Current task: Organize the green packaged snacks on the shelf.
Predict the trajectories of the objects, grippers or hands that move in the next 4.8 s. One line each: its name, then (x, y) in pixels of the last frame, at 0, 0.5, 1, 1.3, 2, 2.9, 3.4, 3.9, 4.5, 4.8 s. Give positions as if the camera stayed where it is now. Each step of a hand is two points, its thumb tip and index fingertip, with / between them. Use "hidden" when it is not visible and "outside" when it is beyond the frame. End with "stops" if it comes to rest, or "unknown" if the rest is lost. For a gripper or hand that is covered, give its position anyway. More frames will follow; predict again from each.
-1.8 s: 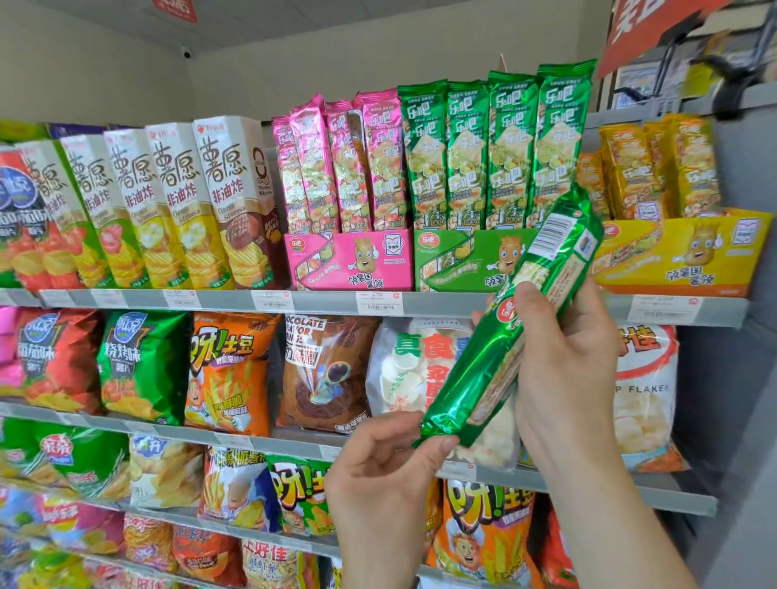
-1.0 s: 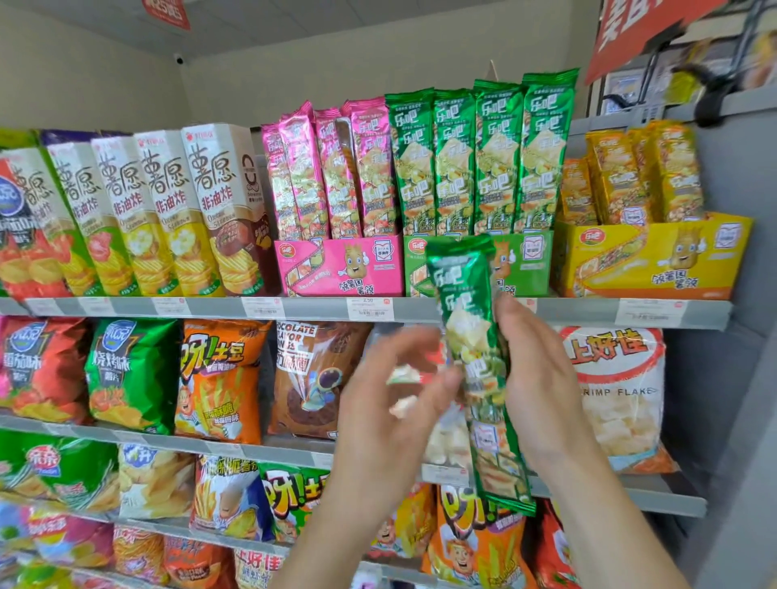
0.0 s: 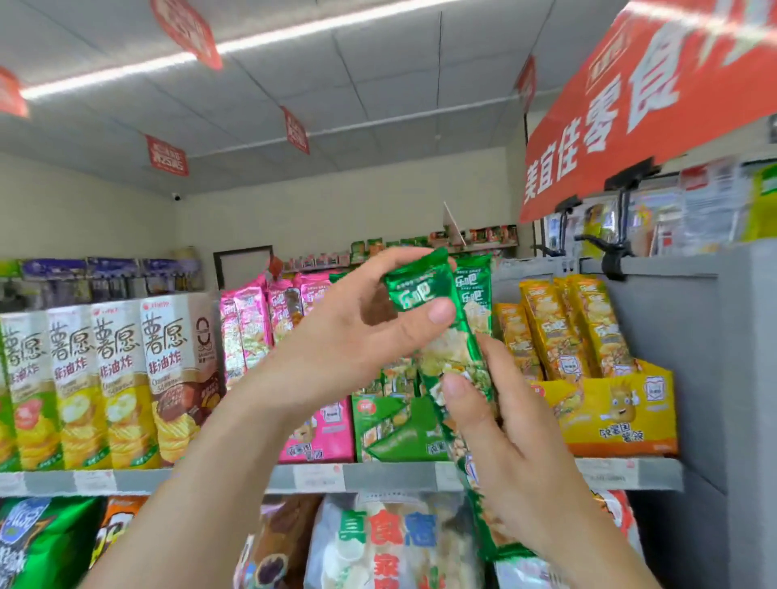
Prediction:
long green snack packet: (459, 389) (346, 122) (393, 184) (390, 188) (423, 236) hidden hidden hidden hidden hidden
long green snack packet: hidden hidden hidden hidden hidden hidden (422, 261) (476, 144) (523, 207) (502, 265)
left hand: (456, 304)/(455, 267) (275, 19)/(269, 19) (367, 112)/(368, 104) (367, 110)/(368, 103) (431, 236)/(432, 222) (442, 298)/(420, 274) (437, 298)/(422, 262) (441, 298)/(428, 257) (520, 309)/(513, 280) (506, 375)/(468, 313)
right hand: (452, 381)/(431, 332) (423, 276)/(413, 253) (433, 289)/(413, 265) (443, 281)/(415, 261) (420, 256)/(405, 212) (406, 250)/(414, 257) (417, 259)/(417, 255) (510, 60)/(520, 43) (566, 96)/(579, 87) (520, 160)/(559, 166)

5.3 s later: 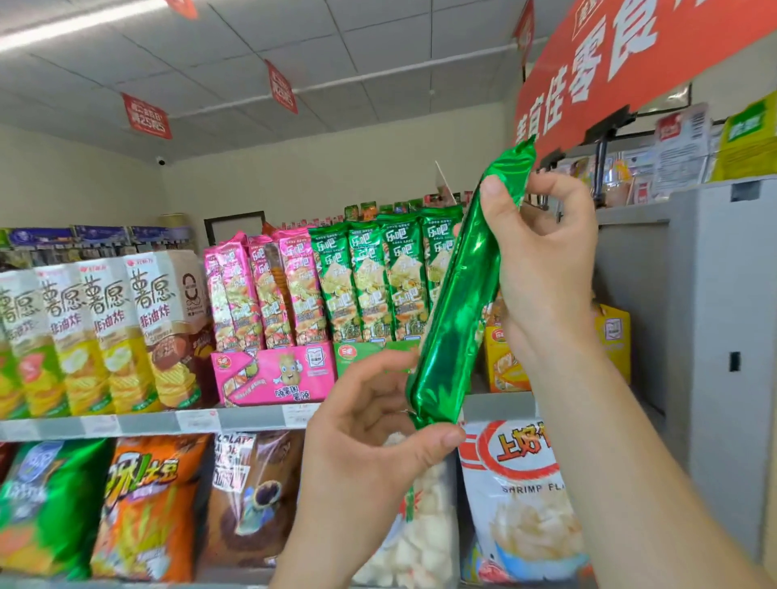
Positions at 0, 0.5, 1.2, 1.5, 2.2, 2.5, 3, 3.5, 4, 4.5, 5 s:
long green snack packet: (467, 289) (432, 362) (403, 388) (432, 407) (428, 529) (403, 484) (412, 437) (356, 392) (360, 389) (355, 382) (421, 307)
left hand: (478, 450)/(431, 360) (440, 447)/(430, 420) (417, 439)/(396, 395) (442, 478)/(421, 400) (422, 376)/(430, 389) (367, 318)/(379, 335) (361, 309)/(375, 313) (310, 306)/(327, 310) (317, 309)/(342, 317) (317, 262)/(294, 252) (400, 157)/(401, 186)
right hand: (484, 187)/(519, 186) (416, 256)/(473, 215) (417, 350)/(444, 302) (443, 360)/(433, 320) (425, 394)/(402, 397) (391, 484)/(367, 437) (443, 465)/(410, 500) (405, 531)/(406, 461) (440, 502)/(422, 472) (427, 458)/(410, 451) (407, 301)/(406, 239)

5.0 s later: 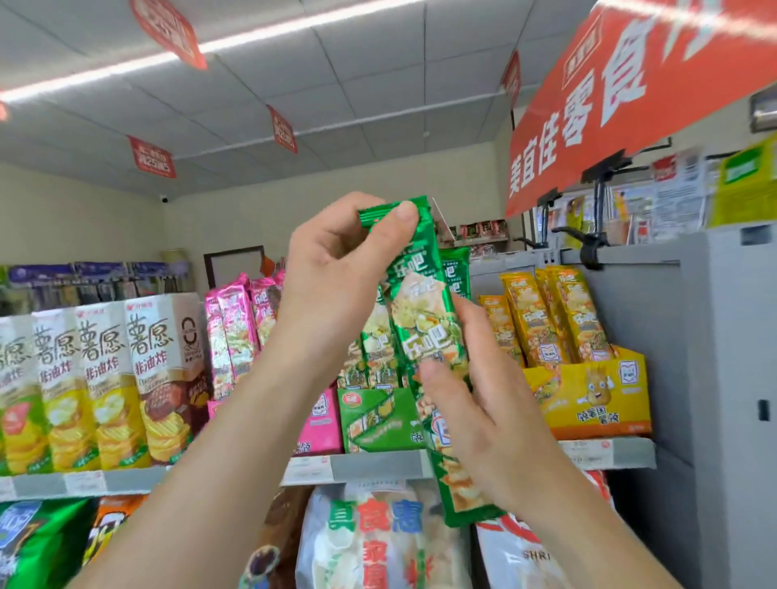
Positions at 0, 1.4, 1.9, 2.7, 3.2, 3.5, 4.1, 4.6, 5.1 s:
long green snack packet: (435, 358) (406, 213) hidden hidden hidden hidden hidden hidden hidden
long green snack packet: hidden hidden hidden (414, 213) (480, 182) (497, 228) (502, 354) (504, 497) (523, 529)
left hand: (410, 207)/(412, 235) (418, 290)/(400, 261) (423, 292)/(405, 261) (426, 293)/(414, 258) (424, 282)/(437, 278) (417, 261)/(439, 242) (462, 503)/(435, 430) outside outside/(489, 577)
right hand: (421, 353)/(417, 286) (399, 205)/(405, 156) (398, 239)/(413, 266) (415, 152)/(412, 155) (561, 80)/(553, 75) (577, 107)/(568, 108) (506, 326)/(504, 293) (517, 440)/(495, 421) (517, 474)/(517, 416)

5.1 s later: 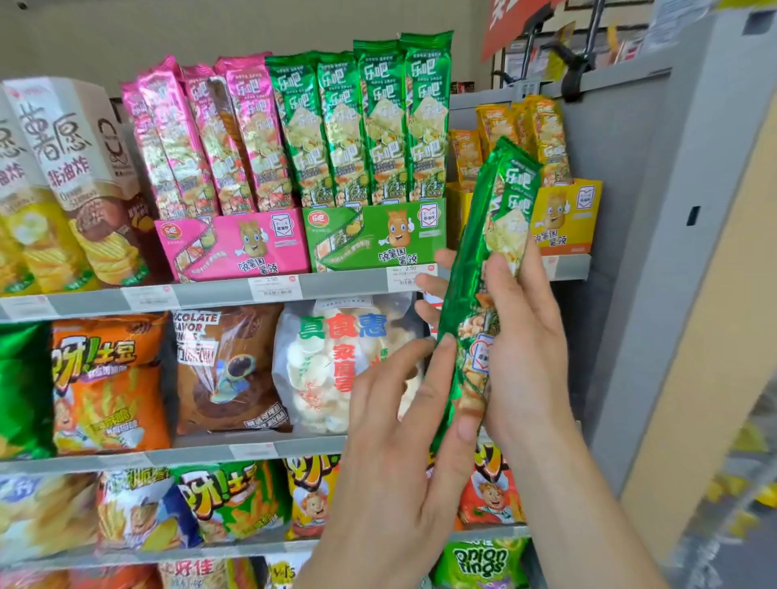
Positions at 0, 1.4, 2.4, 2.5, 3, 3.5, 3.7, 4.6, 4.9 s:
long green snack packet: (486, 298) (403, 321) (381, 280) (368, 269) (362, 256) (373, 245) (381, 231) (456, 114) (472, 1)
left hand: (464, 407)/(453, 333) (316, 212)/(342, 214) (409, 275)/(394, 268) (391, 259)/(379, 256) (384, 245)/(355, 238) (390, 210)/(372, 194) (413, 265)/(366, 197) (459, 256)/(439, 175) (472, 147)/(434, 106)
right hand: (485, 258)/(489, 215) (423, 372)/(407, 330) (422, 345)/(415, 304) (423, 348)/(411, 303) (420, 369)/(407, 301) (415, 357)/(411, 313) (418, 353)/(408, 306) (466, 13)/outside outside

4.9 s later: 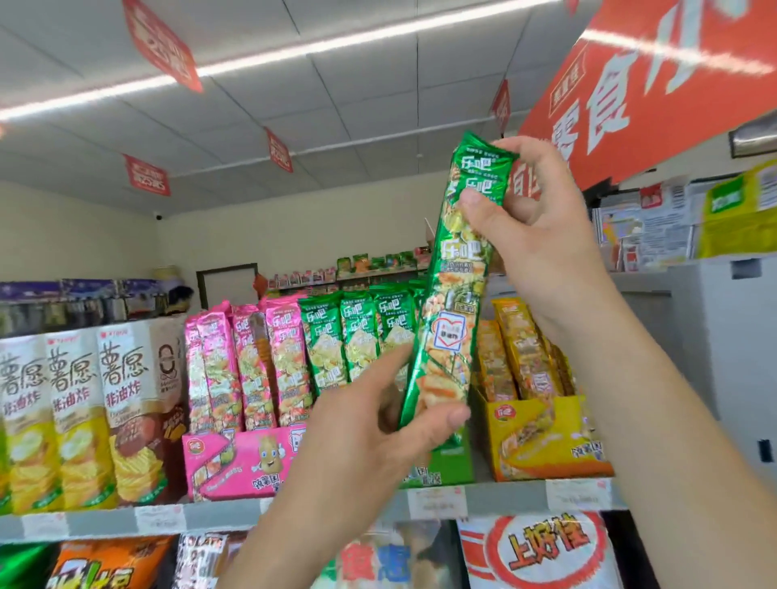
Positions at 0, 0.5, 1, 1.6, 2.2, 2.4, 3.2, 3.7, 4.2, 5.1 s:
long green snack packet: (458, 282) (471, 156) (427, 207) (398, 257) hidden hidden hidden hidden hidden hidden
long green snack packet: (361, 336) (361, 336) (361, 336) (361, 336) (361, 336) (361, 336) (364, 363) (335, 342) (368, 540) outside
left hand: (469, 421)/(437, 349) (430, 303)/(401, 257) (412, 328)/(412, 296) (417, 328)/(402, 309) (424, 329)/(419, 309) (430, 333)/(415, 315) (369, 316)/(363, 295) (296, 230)/(286, 227) (355, 353)/(353, 395) (372, 433)/(366, 437)
right hand: (462, 197)/(487, 156) (502, 102)/(545, 68) (445, 168)/(466, 154) (401, 267)/(398, 264) (402, 267)/(407, 287) (386, 261)/(401, 289) (390, 299)/(381, 289) (396, 296)/(381, 269) (394, 520)/(390, 465) outside/(411, 559)

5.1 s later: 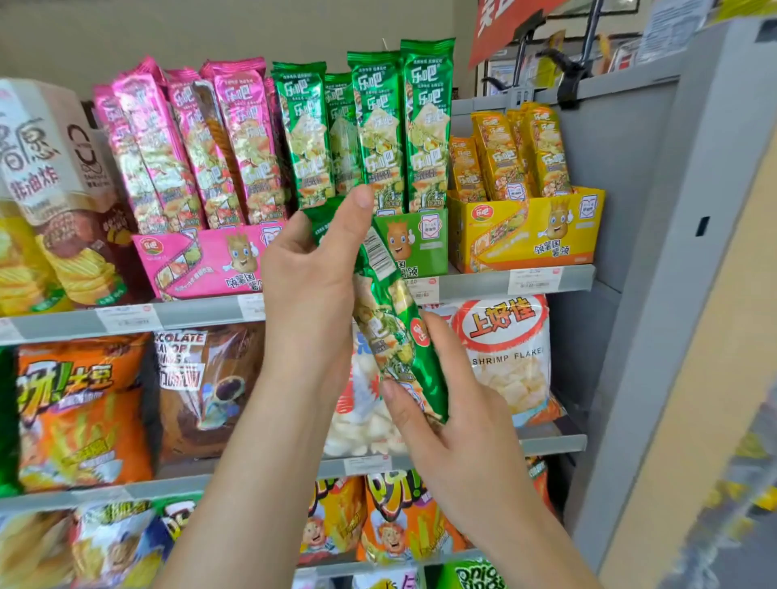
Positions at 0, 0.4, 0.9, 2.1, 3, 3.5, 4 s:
long green snack packet: (388, 310) (425, 298) (441, 286) (395, 277) (331, 195) (310, 125) (308, 40)
left hand: (373, 193)/(358, 214) (457, 269)/(443, 272) (466, 254)/(452, 280) (429, 256)/(419, 259) (343, 153)/(319, 119) (317, 44)/outside outside
right hand: (382, 387)/(408, 308) (418, 374)/(445, 297) (494, 354)/(466, 331) (437, 391)/(472, 334) (344, 342)/(389, 308) (360, 275)/(362, 262) (363, 90)/(347, 58)

